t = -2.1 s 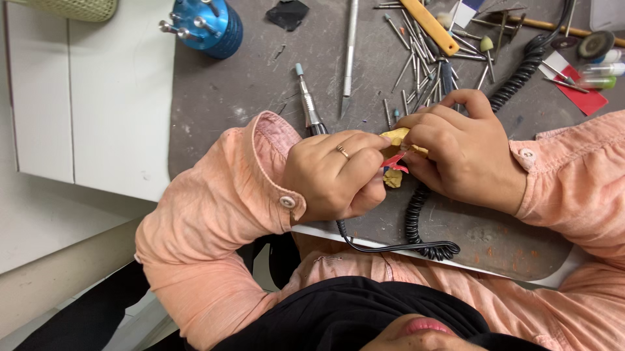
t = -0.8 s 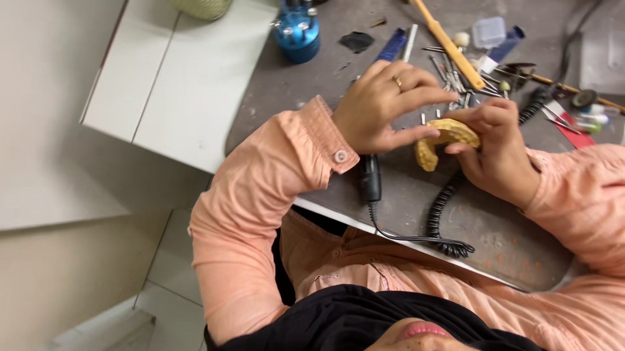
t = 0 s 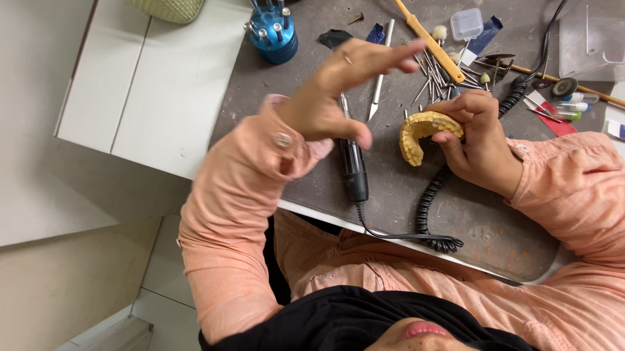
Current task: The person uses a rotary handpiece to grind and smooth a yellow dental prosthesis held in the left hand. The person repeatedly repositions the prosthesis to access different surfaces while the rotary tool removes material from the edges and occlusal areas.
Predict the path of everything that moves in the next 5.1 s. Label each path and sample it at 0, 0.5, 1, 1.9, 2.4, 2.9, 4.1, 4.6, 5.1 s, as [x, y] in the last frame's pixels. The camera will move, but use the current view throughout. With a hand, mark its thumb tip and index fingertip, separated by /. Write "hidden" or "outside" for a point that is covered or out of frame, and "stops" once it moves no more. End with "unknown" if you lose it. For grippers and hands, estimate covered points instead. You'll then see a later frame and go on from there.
yellow dental arch model: [422, 126] [417, 127] [411, 130] [418, 139] [416, 145] [437, 140] [464, 171] [481, 171] [482, 165]
small ivory dental crown: [449, 126] [441, 124] [434, 127] [442, 137] [437, 143] hidden [464, 144] [476, 141] [478, 141]
left hand: [359, 155]/[402, 55] [250, 99]/[202, 16] [244, 96]/[227, 25] [200, 140]/[217, 131] [222, 158]/[241, 142] [403, 157]/[428, 131] [441, 147]/[454, 133] [452, 143]/[462, 131] [461, 142]/[476, 131]
right hand: [435, 134]/[457, 108] [430, 134]/[448, 109] [423, 135]/[443, 112] [434, 142]/[452, 122] [432, 149]/[449, 128] [430, 156]/[441, 130] [459, 166]/[472, 138] [484, 166]/[493, 142] [494, 160]/[502, 151]

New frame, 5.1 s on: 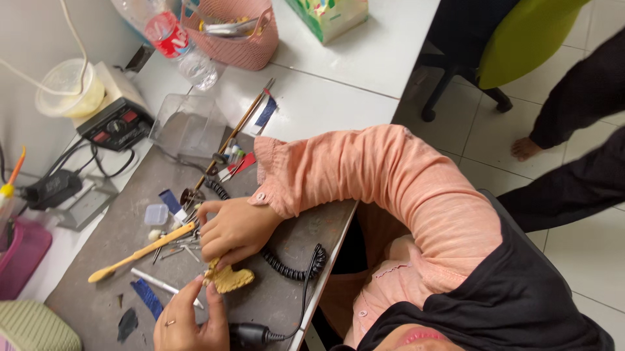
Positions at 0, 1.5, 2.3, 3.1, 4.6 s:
yellow dental arch model: [226, 279] hidden [230, 322] stops
black and silver rotary handpiece: [239, 334] [196, 273] [210, 248] [211, 244] [210, 263]
small ivory dental crown: [207, 279] hidden hidden outside outside
left hand: [210, 286]/[199, 280] [270, 319]/[264, 314] [230, 346]/[230, 346] outside/[231, 350] outside
right hand: [223, 269]/[218, 261] [200, 288]/[185, 282] [203, 273]/[184, 250] [205, 269]/[188, 234] [207, 272]/[175, 235]

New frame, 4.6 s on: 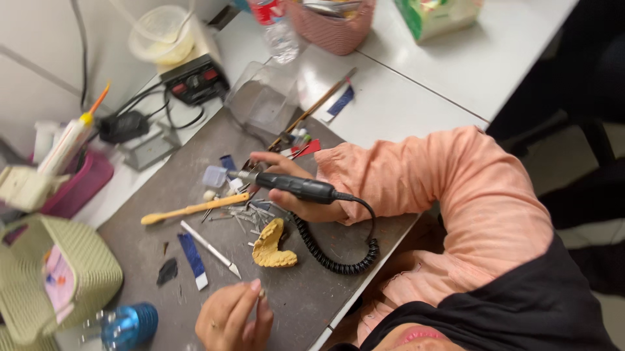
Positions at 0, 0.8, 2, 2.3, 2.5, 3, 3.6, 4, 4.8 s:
black and silver rotary handpiece: [283, 184] [286, 245] [282, 244] [282, 243] [283, 244] [282, 243] [281, 242] [285, 243] [279, 240]
small ivory dental crown: [262, 292] [237, 255] stops
left hand: [261, 291]/[255, 282] [238, 265]/[233, 251] [244, 264]/[240, 251] stops
right hand: [270, 194]/[254, 151] [275, 261]/[253, 230] [275, 256]/[252, 242] stops

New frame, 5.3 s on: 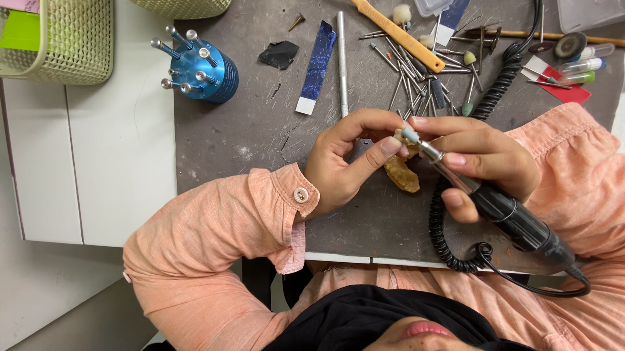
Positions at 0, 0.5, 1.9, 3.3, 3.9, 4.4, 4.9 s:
black and silver rotary handpiece: [491, 200] [492, 200] [486, 200] [478, 204] [484, 202] stops

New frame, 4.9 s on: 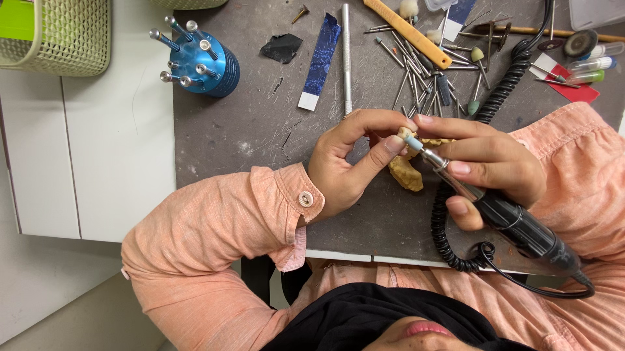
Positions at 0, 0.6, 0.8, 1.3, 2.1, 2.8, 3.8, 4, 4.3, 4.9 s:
right hand: [450, 192]/[458, 162] [456, 192]/[465, 156] [452, 194]/[461, 161] [453, 192]/[459, 161] [456, 194]/[460, 161] [458, 195]/[461, 160] [458, 192]/[462, 160] [458, 192]/[462, 160] [458, 192]/[462, 160] [460, 189]/[468, 154]

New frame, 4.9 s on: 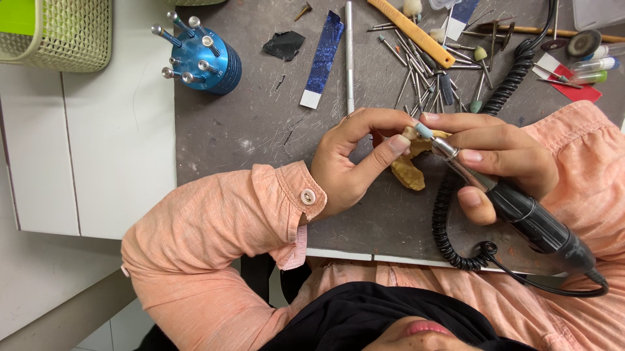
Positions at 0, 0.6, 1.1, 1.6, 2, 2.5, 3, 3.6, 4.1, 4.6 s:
right hand: [463, 187]/[472, 151] [457, 189]/[460, 158] [462, 188]/[469, 154] [460, 189]/[463, 156] [461, 188]/[464, 155] [459, 190]/[462, 157] [461, 190]/[467, 156] [460, 190]/[465, 158] stops

